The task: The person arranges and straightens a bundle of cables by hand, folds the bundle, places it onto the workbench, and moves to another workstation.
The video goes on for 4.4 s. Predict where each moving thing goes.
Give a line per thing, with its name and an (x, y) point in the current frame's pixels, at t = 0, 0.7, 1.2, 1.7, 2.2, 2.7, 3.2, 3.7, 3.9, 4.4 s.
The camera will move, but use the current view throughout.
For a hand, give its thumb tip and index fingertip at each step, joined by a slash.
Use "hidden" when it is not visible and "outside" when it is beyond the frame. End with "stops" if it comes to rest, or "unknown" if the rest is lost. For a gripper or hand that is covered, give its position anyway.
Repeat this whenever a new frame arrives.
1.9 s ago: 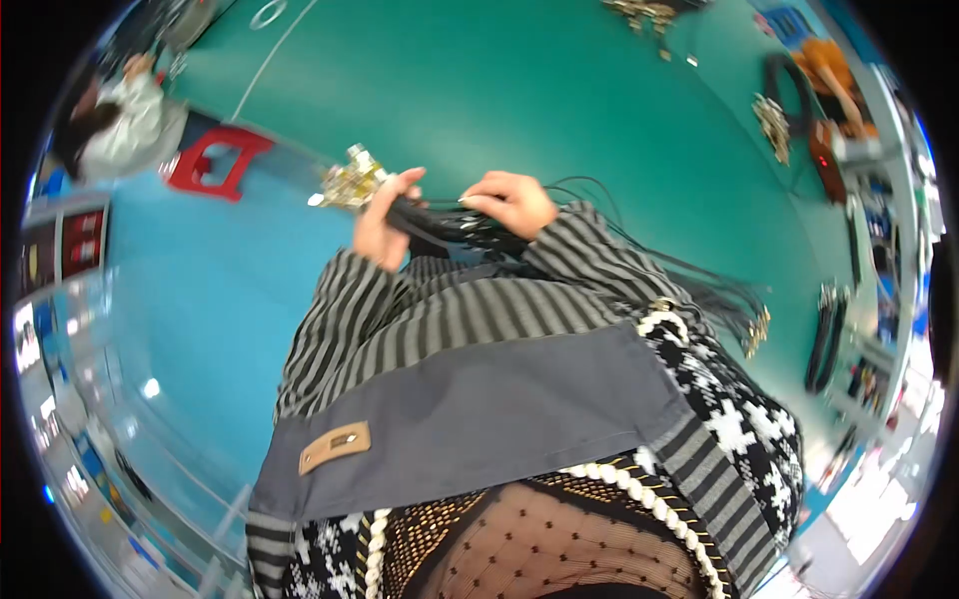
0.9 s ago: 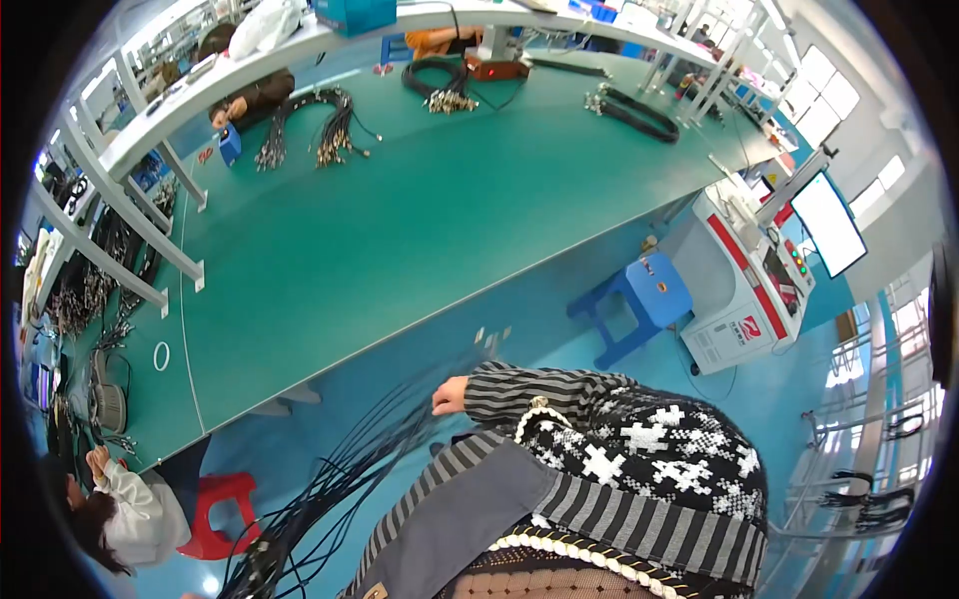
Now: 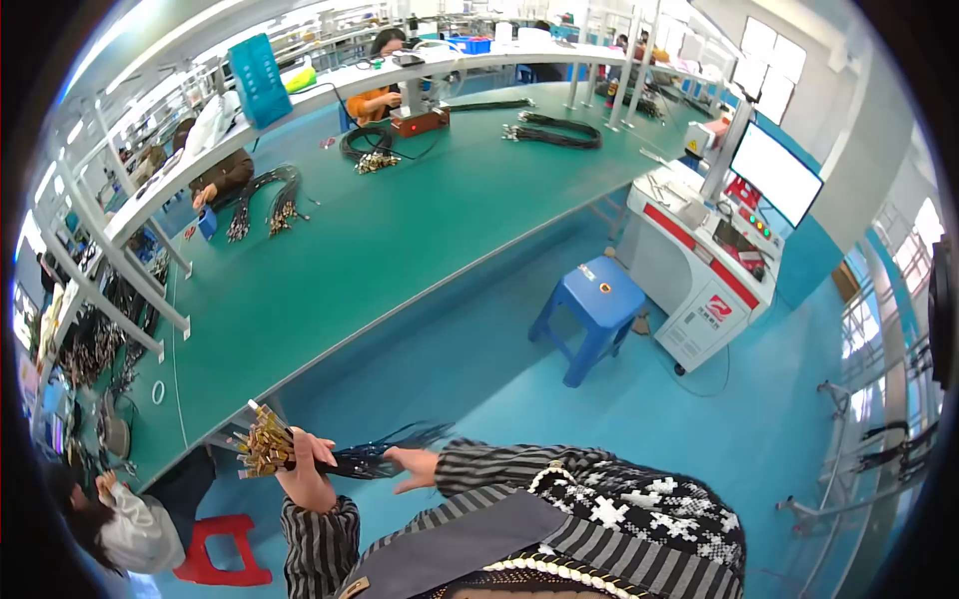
bundle of black cables with gold connectors: (360, 460) (326, 529) (310, 504) (324, 538) (333, 517) (315, 486) (318, 546) (314, 547) (339, 536) (334, 567)
left hand: (292, 435)/(303, 447) (240, 538)/(252, 545) (212, 533)/(230, 545) (246, 542)/(260, 547) (259, 515)/(264, 522) (252, 520)/(261, 531) (243, 526)/(253, 527) (270, 496)/(286, 504) (302, 508)/(308, 519) (271, 525)/(281, 538)
right hand: (406, 489)/(390, 458) (385, 504)/(391, 493) (362, 476)/(352, 459) (364, 523)/(369, 514) (385, 501)/(377, 491) (370, 472)/(362, 456) (376, 533)/(366, 525) (384, 518)/(366, 493) (376, 548)/(368, 536) (379, 551)/(372, 543)

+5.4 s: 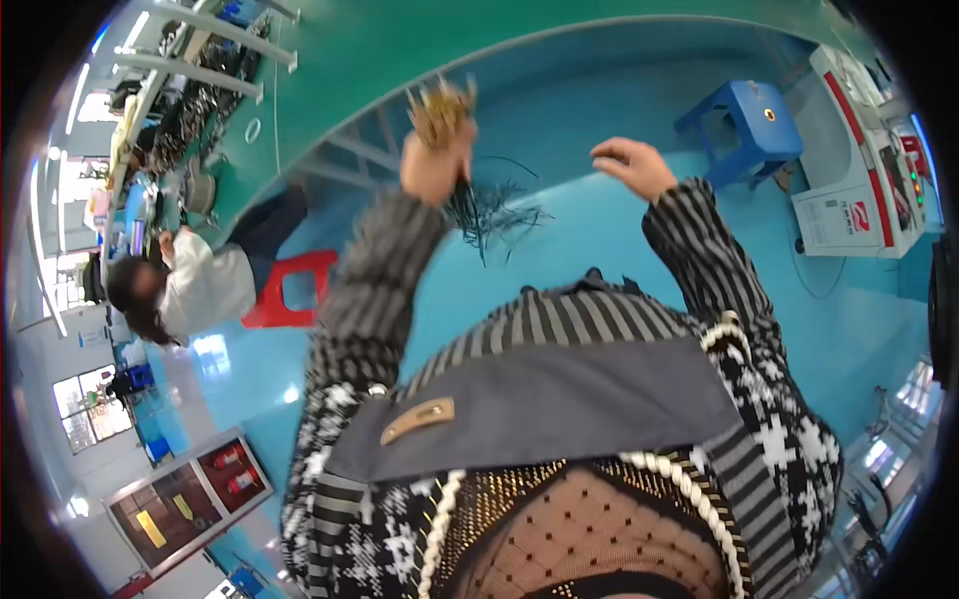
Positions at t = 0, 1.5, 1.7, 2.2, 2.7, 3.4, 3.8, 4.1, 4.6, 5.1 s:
bundle of black cables with gold connectors: (469, 210) (469, 170) (491, 137) (434, 200) (401, 224) (471, 214) (456, 218) (459, 216) (444, 228) (458, 228)
left hand: (451, 127)/(453, 130) (278, 163)/(297, 171) (257, 174)/(277, 178) (324, 141)/(345, 154) (327, 175)/(346, 187) (397, 162)/(412, 177) (377, 165)/(393, 178) (373, 167)/(391, 179) (349, 188)/(371, 202) (379, 166)/(402, 183)
right hand: (605, 164)/(600, 153) (665, 160)/(670, 152) (711, 129)/(713, 120) (615, 154)/(610, 143) (442, 247)/(433, 236) (545, 142)/(530, 132) (578, 213)/(576, 201) (512, 226)/(505, 213) (546, 93)/(543, 89) (497, 260)/(495, 240)

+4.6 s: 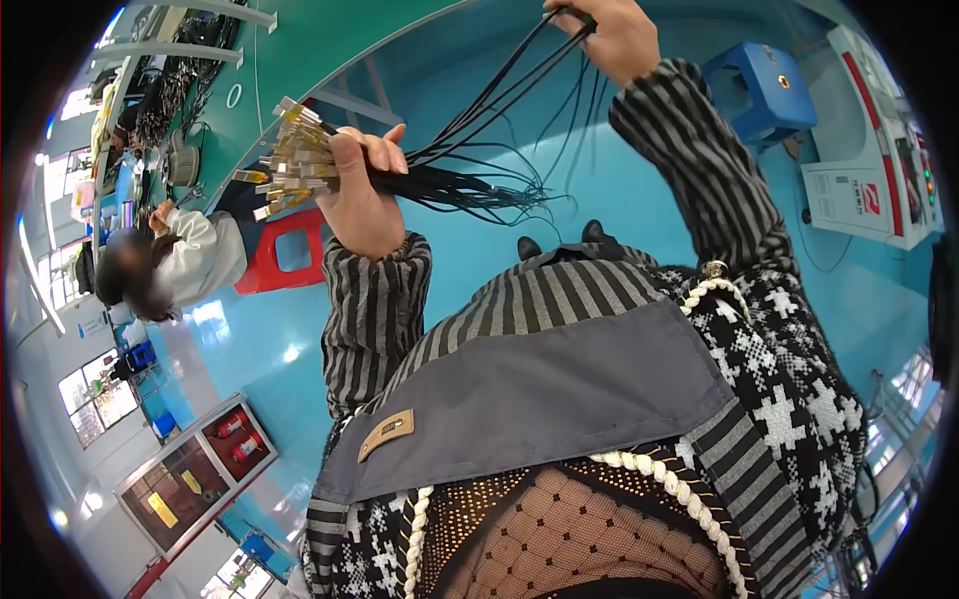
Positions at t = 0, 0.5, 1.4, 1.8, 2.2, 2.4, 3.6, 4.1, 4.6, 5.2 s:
bundle of black cables with gold connectors: (442, 180) (458, 179) (437, 165) (395, 172) (415, 186) (383, 202) (349, 191) (378, 178) (380, 249) (506, 160)
left hand: (327, 139)/(355, 153) (363, 110)/(390, 129) (324, 107)/(347, 123) (314, 118)/(336, 131) (339, 124)/(357, 139) (325, 128)/(346, 140) (265, 130)/(280, 139) (311, 88)/(333, 99) (78, 428)/(98, 432) (152, 291)/(167, 299)
right hand: (559, 33)/(554, 29) (500, 214)/(497, 192) (530, 151)/(524, 136) (528, 134)/(527, 125) (458, 208)/(458, 192) (506, 179)/(508, 176) (566, 106)/(563, 79) (480, 140)/(475, 86) (523, 183)/(524, 172) (684, 147)/(688, 143)

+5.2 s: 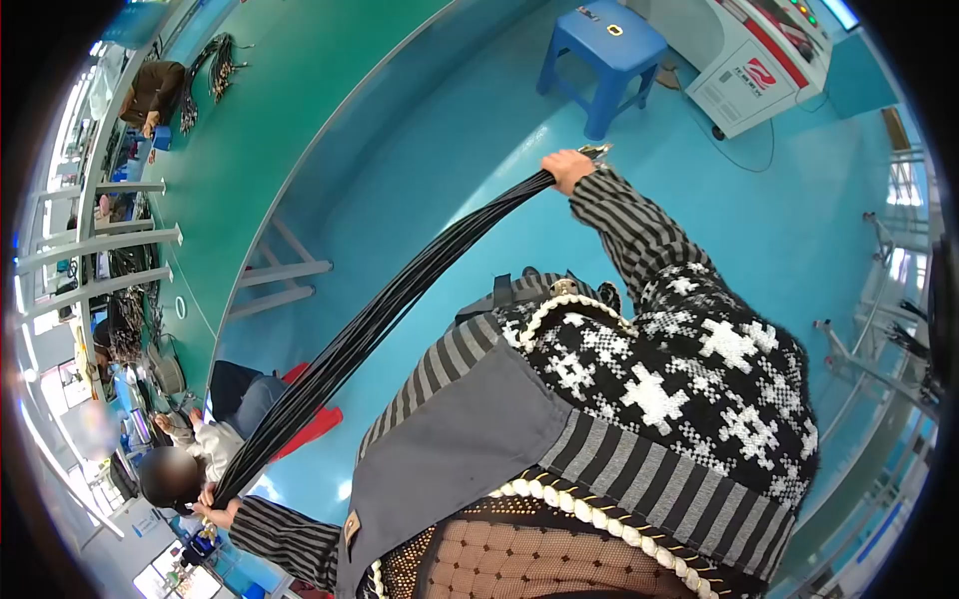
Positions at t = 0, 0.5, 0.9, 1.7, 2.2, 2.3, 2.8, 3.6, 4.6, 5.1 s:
bundle of black cables with gold connectors: (387, 304) (279, 214) (167, 88) (235, 46) (217, 87) (224, 87) (232, 87) (126, 74) (196, 91) (190, 79)
left hand: (190, 504)/(204, 506) (155, 440)/(164, 436) (119, 312)/(126, 309) (206, 236)/(212, 227) (251, 190)/(225, 195) (263, 199)/(235, 198) (259, 208)/(253, 211) (184, 114)/(187, 120) (270, 90)/(285, 80) (285, 66)/(297, 67)
right hand: (546, 177)/(546, 171) (482, 144)/(497, 141) (372, 33)/(385, 33) outside/(330, 11) (350, 22)/(345, 31) (346, 30)/(354, 37) (364, 43)/(384, 31) (234, 51)/(239, 50) (285, 95)/(294, 92) (269, 80)/(283, 64)

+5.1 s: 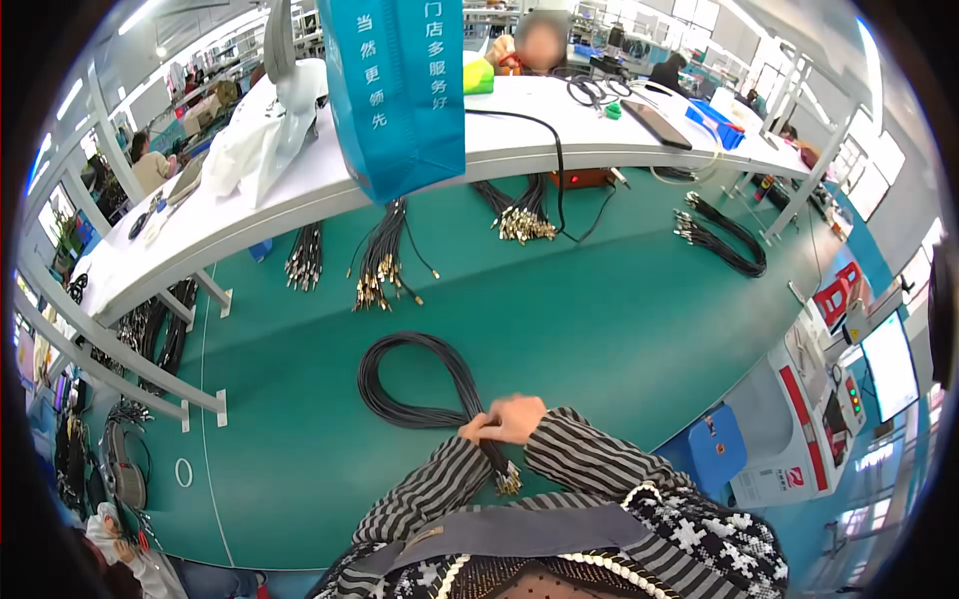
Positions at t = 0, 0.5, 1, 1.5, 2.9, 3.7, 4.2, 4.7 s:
bundle of black cables with gold connectors: (390, 344) (385, 345) (467, 226) (510, 237) (514, 187) stops
left hand: (495, 405)/(502, 410) (477, 431)/(471, 436) (534, 357)/(517, 327) (436, 466)/(433, 462) (457, 491)/(459, 487) (441, 500)/(434, 487) (430, 496)/(425, 484) (433, 497)/(427, 483)
right hand: (485, 435)/(502, 414) (473, 453)/(475, 429) (533, 341)/(531, 325) (517, 207)/(521, 204) (848, 445)/(777, 511) (497, 265)/(465, 336) (519, 421)/(515, 440) (537, 475)/(543, 482)

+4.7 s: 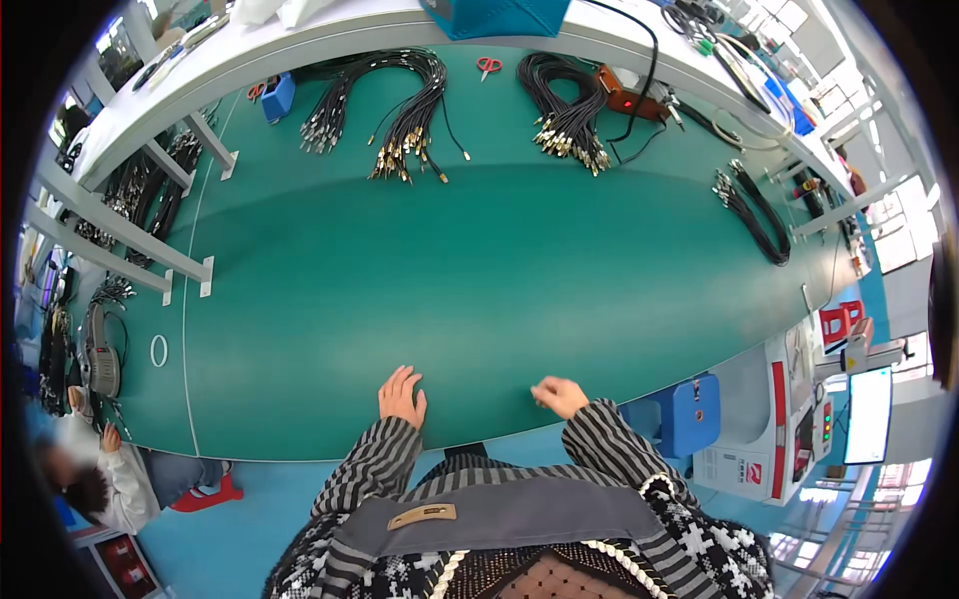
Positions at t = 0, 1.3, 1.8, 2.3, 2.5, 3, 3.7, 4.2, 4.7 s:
left hand: (420, 394)/(417, 378) (637, 483)/(632, 473) (749, 398)/(760, 381) (748, 353)/(760, 328) (757, 352)/(769, 329) (758, 353)/(768, 329) (760, 351)/(768, 328) (767, 343)/(773, 328) (775, 332)/(781, 325)
right hand: (538, 390)/(541, 400) (663, 551)/(660, 553) (753, 485)/(742, 490) (794, 426)/(796, 426) (796, 424)/(798, 425) (795, 424)/(797, 425) (801, 377)/(801, 380) (782, 369)/(780, 373) (779, 345)/(777, 349)

